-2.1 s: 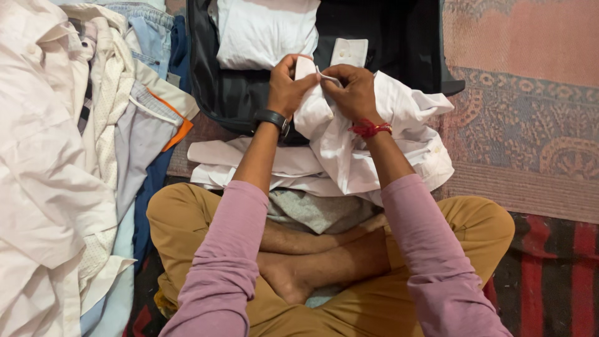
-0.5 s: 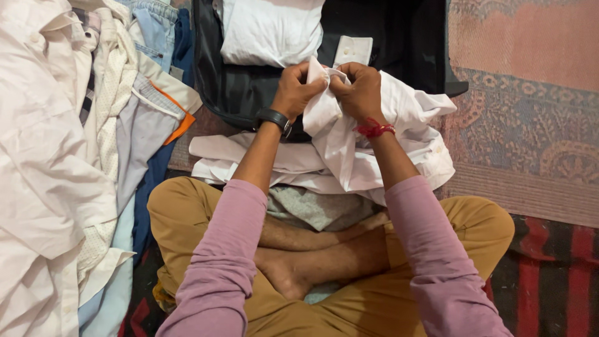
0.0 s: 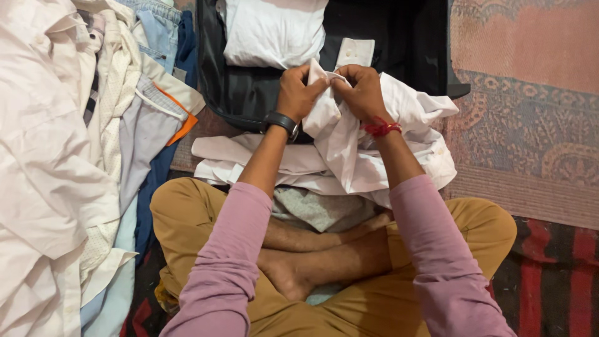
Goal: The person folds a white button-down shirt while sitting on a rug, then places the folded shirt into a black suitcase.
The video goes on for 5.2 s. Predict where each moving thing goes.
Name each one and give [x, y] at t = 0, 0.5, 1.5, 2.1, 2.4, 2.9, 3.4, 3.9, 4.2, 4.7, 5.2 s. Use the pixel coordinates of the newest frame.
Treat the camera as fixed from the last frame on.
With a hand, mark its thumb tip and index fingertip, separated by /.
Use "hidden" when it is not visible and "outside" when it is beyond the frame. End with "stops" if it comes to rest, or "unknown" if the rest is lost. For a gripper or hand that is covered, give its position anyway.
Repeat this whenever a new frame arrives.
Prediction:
left hand: [326, 80]/[322, 78] [306, 57]/[302, 47] [335, 104]/[331, 80] [326, 98]/[324, 82] [326, 98]/[317, 78] [325, 95]/[302, 69] [330, 96]/[330, 85] [329, 90]/[324, 87] [329, 88]/[325, 85] [326, 94]/[321, 92] [333, 95]/[327, 90]
right hand: [334, 81]/[333, 84] [365, 126]/[367, 121] [352, 110]/[350, 110] [346, 95]/[350, 98] [332, 94]/[335, 90] [332, 91]/[333, 93] [336, 86]/[339, 89] [334, 85]/[336, 87] [333, 88]/[334, 88] [332, 91]/[336, 92] [334, 90]/[331, 95]

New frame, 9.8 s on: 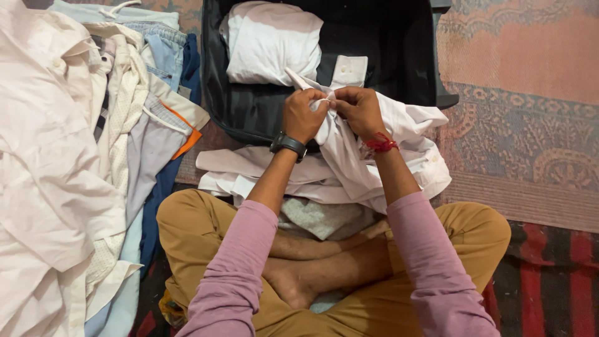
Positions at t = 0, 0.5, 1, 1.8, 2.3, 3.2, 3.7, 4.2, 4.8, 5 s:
white button-down shirt: [352, 165] [352, 165] [351, 164] [347, 167] [347, 167] [351, 169] [343, 160] [358, 167] [354, 176] [346, 177]
left hand: [329, 100]/[322, 98] [327, 99]/[324, 92] [327, 101]/[325, 95] [322, 100]/[323, 96] [325, 102]/[325, 99] [322, 98]/[319, 93] [298, 85]/[259, 58] [319, 90]/[308, 73] [307, 174]/[305, 161] [289, 201]/[287, 194]
right hand: [332, 102]/[330, 98] [333, 100]/[334, 97] [331, 103]/[333, 102] [327, 104]/[331, 107] [329, 103]/[334, 106] [332, 106]/[329, 99] [358, 141]/[358, 133] [409, 192]/[385, 186] [416, 110]/[434, 99] [420, 108]/[426, 112]

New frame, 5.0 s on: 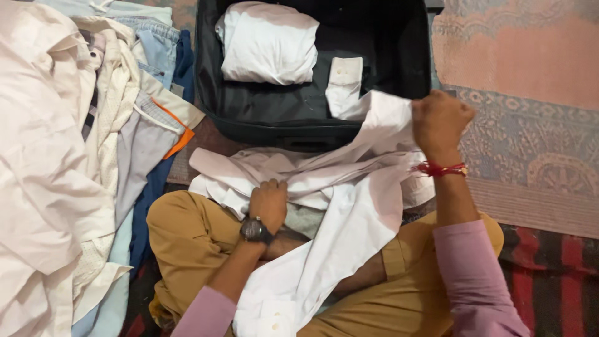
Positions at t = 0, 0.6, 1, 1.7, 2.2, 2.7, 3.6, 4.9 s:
white button-down shirt: [342, 173] [342, 173] [339, 166] [326, 171] [335, 163] [325, 163] [303, 128] [311, 137]
left hand: [284, 197]/[283, 190] [266, 173]/[255, 148] [219, 201]/[212, 183] [236, 201]/[224, 191] [257, 178]/[245, 174] [157, 147]/[160, 151] [123, 39]/[98, 19] [347, 199]/[337, 197]
right hand: [418, 104]/[424, 108] [460, 101]/[466, 90] [490, 91]/[506, 74] [375, 121]/[379, 116] [414, 108]/[420, 107] [447, 106]/[447, 104] [467, 39]/[472, 37] [431, 126]/[426, 117]

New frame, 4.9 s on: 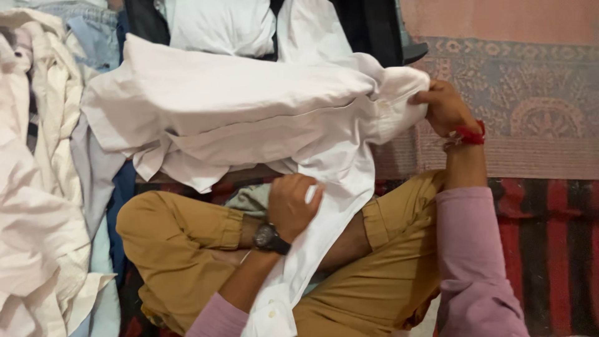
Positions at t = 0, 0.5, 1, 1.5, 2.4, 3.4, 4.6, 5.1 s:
white button-down shirt: [281, 122] [282, 115] [281, 113] [282, 106] [266, 107] [274, 109] [272, 116] [273, 118]
left hand: [323, 185]/[313, 184] [369, 99]/[351, 86] [351, 111]/[344, 103] [359, 102]/[347, 104] [345, 67]/[338, 69] [392, 110]/[382, 102] [369, 80]/[347, 74] [342, 144]/[337, 134]
right hand: [409, 97]/[404, 87] [385, 112]/[387, 94] [404, 104]/[406, 93] [412, 93]/[400, 105] [417, 111]/[411, 105] [402, 120]/[402, 110] [380, 135]/[372, 129] [369, 129]/[359, 124]

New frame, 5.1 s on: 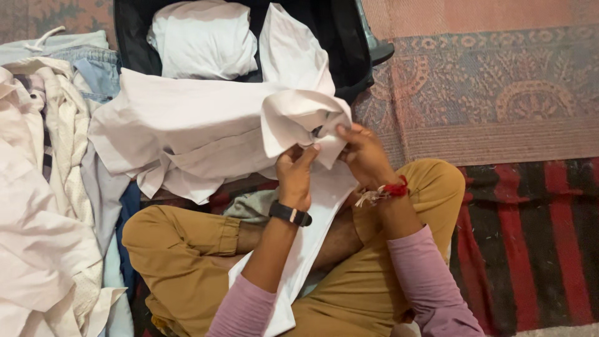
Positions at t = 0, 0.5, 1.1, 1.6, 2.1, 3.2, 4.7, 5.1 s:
white button-down shirt: [248, 129] [249, 128] [252, 128] [269, 128] [275, 128] [261, 123] [265, 123] [273, 128]
left hand: [316, 146]/[312, 138] [310, 152]/[309, 149] [299, 149]/[295, 141] [256, 103]/[264, 102] [272, 106]/[283, 106] [320, 130]/[328, 130] [350, 105]/[356, 96] [342, 150]/[341, 133]
right hand: [339, 129]/[330, 125] [347, 124]/[349, 114] [356, 125]/[345, 122] [375, 127]/[364, 120] [390, 115]/[368, 107] [410, 103]/[390, 119] [352, 124]/[366, 114] [416, 115]/[425, 104]

